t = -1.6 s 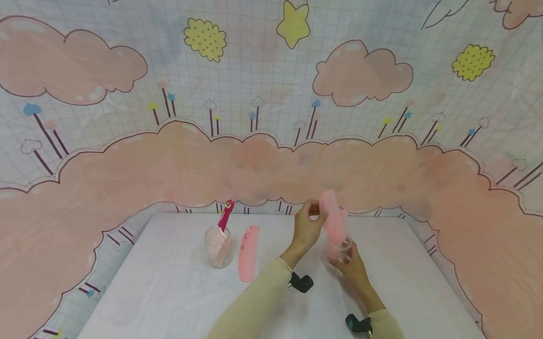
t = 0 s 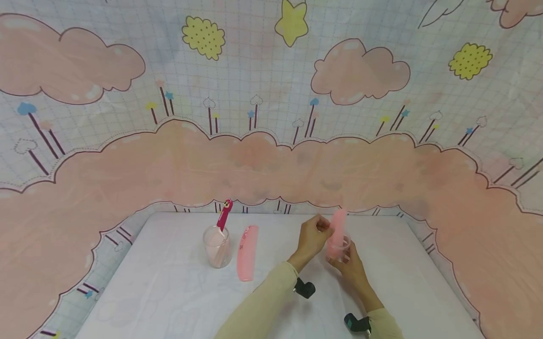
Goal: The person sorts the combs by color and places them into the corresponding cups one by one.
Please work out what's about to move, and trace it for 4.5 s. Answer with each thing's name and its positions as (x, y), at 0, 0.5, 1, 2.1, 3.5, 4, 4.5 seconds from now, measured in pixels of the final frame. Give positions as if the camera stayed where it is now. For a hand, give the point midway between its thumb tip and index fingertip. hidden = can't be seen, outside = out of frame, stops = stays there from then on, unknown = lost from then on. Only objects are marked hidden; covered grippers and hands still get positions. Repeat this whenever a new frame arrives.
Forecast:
pink comb: (246, 252) (246, 252) (246, 252) (246, 252) (250, 251) (257, 253) (259, 254)
left hand: (326, 227) (324, 229) (318, 230) (283, 233) (251, 238) stops

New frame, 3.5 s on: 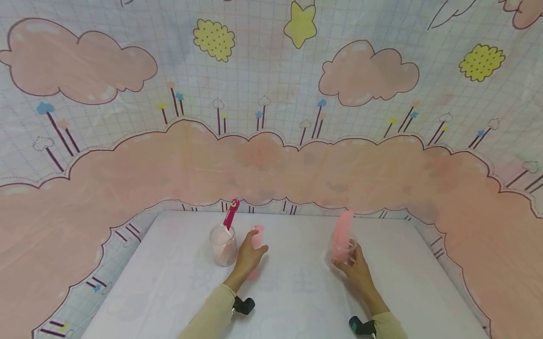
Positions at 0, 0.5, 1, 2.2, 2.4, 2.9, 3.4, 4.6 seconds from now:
pink comb: (256, 250) (263, 253) (264, 254) (267, 254) (268, 251) (275, 242) (281, 234) (301, 216)
left hand: (257, 238) (258, 240) (257, 242) (261, 239) (260, 237) (266, 231) (271, 225) (290, 210)

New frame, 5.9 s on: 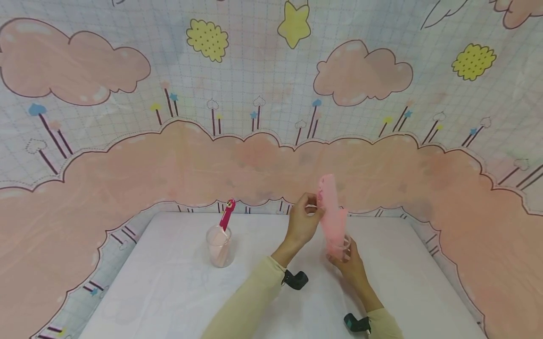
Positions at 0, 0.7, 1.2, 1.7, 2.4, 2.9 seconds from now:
pink comb: (331, 207) (335, 219) (336, 222) (337, 228) (338, 234) (337, 235)
left hand: (317, 204) (323, 213) (325, 216) (326, 221) (326, 231) (326, 234)

